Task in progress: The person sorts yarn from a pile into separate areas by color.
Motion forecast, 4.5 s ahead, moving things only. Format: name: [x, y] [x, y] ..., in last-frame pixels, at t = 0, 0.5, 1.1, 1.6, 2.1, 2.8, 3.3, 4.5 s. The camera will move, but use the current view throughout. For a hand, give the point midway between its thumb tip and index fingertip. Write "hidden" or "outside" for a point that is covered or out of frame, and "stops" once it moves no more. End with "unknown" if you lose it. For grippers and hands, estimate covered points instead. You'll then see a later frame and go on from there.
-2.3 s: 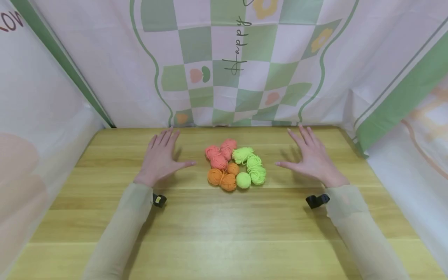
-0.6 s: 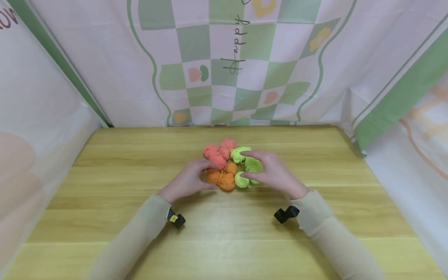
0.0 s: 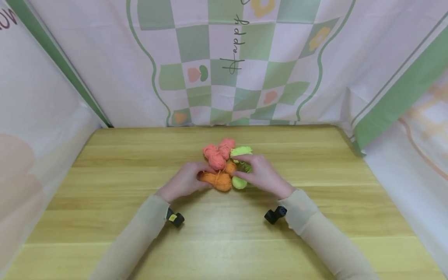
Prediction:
orange yarn skein: [216, 180] [203, 175] [184, 157] [161, 143] [142, 144] [135, 150] stops
small orange yarn ball: [230, 168] [230, 169] [230, 169] [230, 170] [229, 170] [229, 171] [229, 161] [197, 151]
left hand: [224, 181] [210, 176] [190, 159] [168, 146] [149, 147] [142, 152] stops
right hand: [241, 166] [238, 167] [238, 167] [237, 169] [236, 172] [236, 173] [236, 161] [204, 151]

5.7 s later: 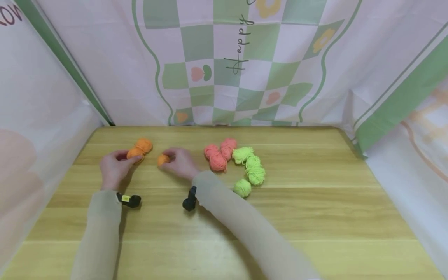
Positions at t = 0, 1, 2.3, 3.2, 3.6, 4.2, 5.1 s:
small orange yarn ball: [163, 160] [148, 157] stops
left hand: [145, 153] [143, 153] [143, 153] [143, 153] [143, 151] [159, 139] [235, 172]
right hand: [171, 160] [165, 146] [190, 119] [227, 132] [247, 144] [262, 158] [264, 168]

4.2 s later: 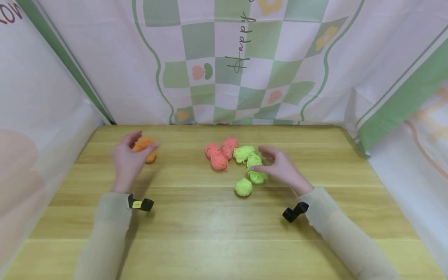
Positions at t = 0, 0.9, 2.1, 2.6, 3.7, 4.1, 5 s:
long green yarn skein: [256, 169] [257, 169] [262, 170] [270, 168] [292, 156] [296, 156] [296, 157]
round green yarn ball: [244, 187] [244, 187] [243, 186] [243, 187] [243, 186] [243, 186] [261, 181]
left hand: [160, 138] [236, 171] [257, 187] [256, 188] [256, 188] [256, 188] [274, 182]
right hand: [264, 157] [266, 167] [274, 172] [282, 170] [304, 159] [308, 158] [307, 160]

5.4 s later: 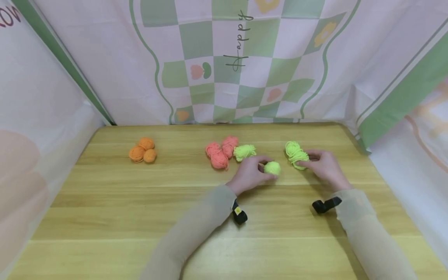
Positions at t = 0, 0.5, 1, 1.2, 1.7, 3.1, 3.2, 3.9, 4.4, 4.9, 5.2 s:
round green yarn ball: [272, 169] [279, 161] [285, 161] [291, 159] stops
short green yarn skein: [244, 152] [244, 152] [244, 152] [244, 152] [244, 152] [244, 152] [244, 152] [260, 159] [263, 160] stops
left hand: [284, 169] [291, 160] [296, 160] [298, 158] [299, 155] [255, 141] [256, 143] [270, 157] [272, 162] stops
right hand: [308, 157] [308, 157] [312, 157] [314, 157] [317, 156] unknown

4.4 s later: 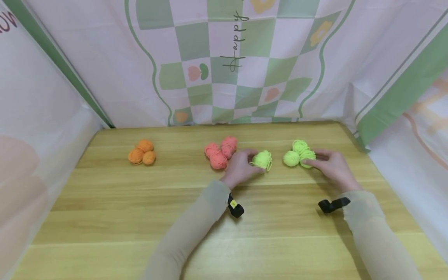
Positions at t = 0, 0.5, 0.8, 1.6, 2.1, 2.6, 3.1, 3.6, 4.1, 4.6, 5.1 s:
short green yarn skein: [262, 160] [263, 160] [263, 160] [264, 159] [269, 155] [281, 140] [277, 143] [285, 147] stops
left hand: [271, 161] [271, 161] [270, 161] [271, 160] [277, 156] [287, 141] [286, 145] [291, 150] [290, 146] [282, 129] [260, 126]

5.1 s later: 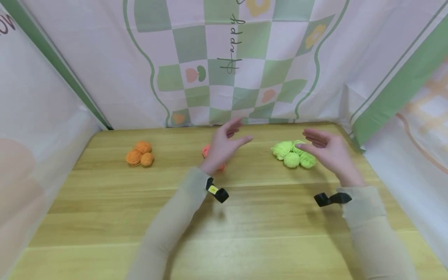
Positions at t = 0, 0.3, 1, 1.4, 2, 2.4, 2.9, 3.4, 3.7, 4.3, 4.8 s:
coral pink yarn skein: [207, 153] [207, 153] [207, 153] [207, 153] [213, 157] [214, 161] stops
lighter pink yarn skein: [226, 148] [226, 148] [226, 148] [226, 148] [226, 148] [227, 151] [228, 152] [228, 152] [231, 148] [233, 144] [237, 143]
left hand: [256, 127] [233, 139] [222, 150] [222, 150] [224, 152] [223, 158] [224, 161] [219, 162] stops
right hand: [311, 137] [298, 144] [270, 149] [253, 146] [236, 143] [237, 149] [237, 151] [237, 150] [240, 147] [243, 143] [247, 142]

